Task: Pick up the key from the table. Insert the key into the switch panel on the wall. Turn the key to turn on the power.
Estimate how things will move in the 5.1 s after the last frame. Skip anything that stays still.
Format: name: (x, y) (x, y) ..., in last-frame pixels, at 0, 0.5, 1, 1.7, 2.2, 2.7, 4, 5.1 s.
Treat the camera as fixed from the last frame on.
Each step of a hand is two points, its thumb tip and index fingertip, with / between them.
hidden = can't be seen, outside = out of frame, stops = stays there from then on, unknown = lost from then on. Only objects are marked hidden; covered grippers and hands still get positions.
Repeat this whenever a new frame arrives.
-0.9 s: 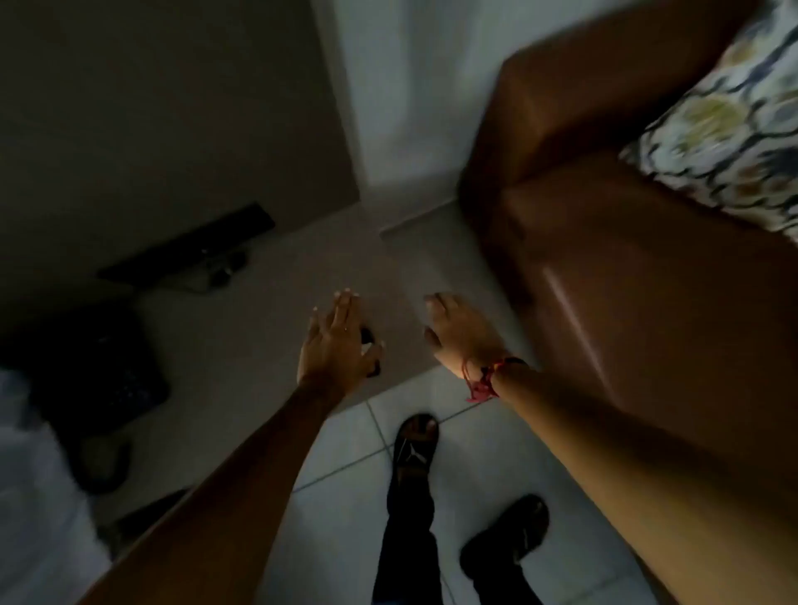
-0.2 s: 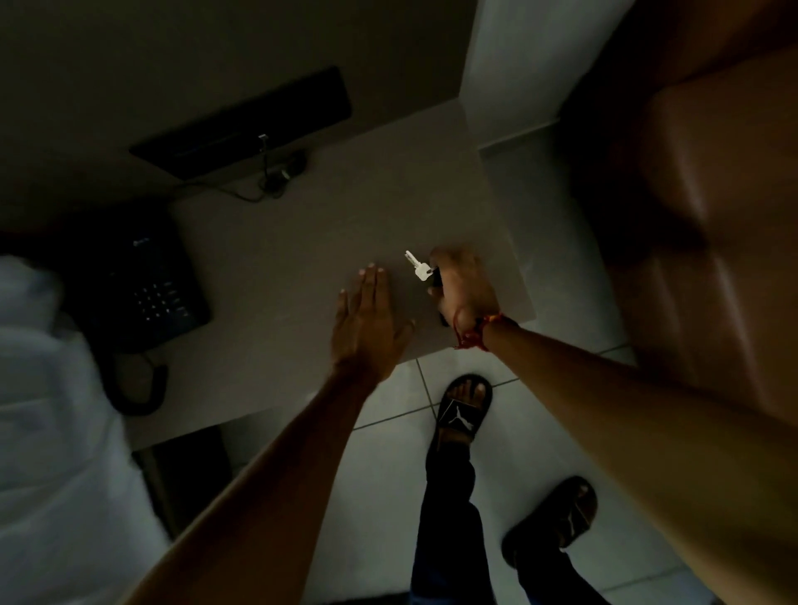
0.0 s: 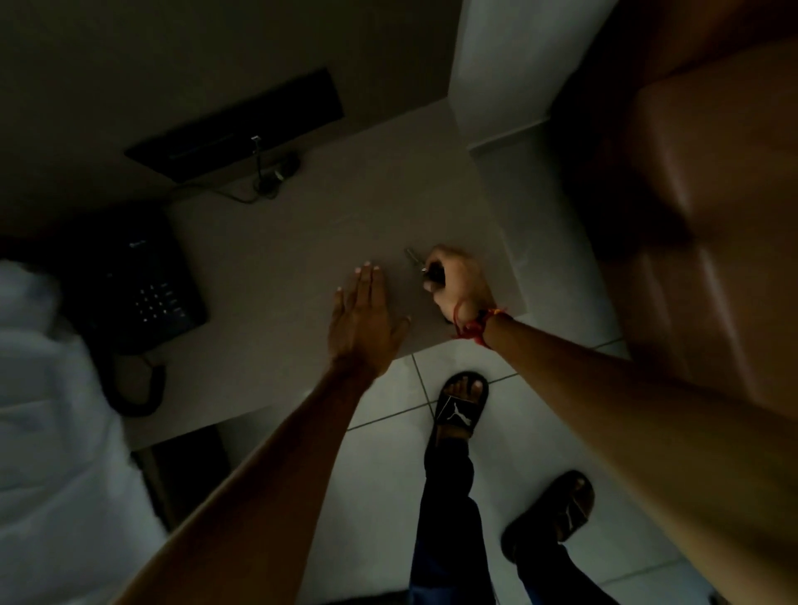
silver key with black tag: (431, 274) (710, 120) hidden hidden hidden hidden hidden hidden
left hand: (407, 314)/(372, 266) (574, 141)/(535, 22) unknown
right hand: (431, 283)/(428, 267) (658, 117)/(661, 103) unknown

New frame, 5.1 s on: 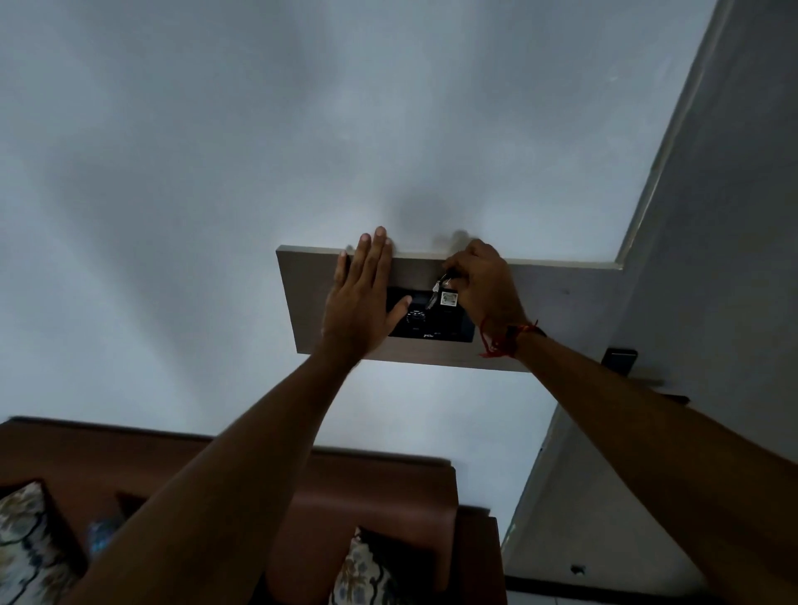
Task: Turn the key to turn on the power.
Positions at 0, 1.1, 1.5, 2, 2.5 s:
right hand: (457, 284)/(450, 274) (459, 282)/(449, 280) (443, 293)/(442, 272) (437, 291)/(439, 270) (455, 286)/(453, 274)

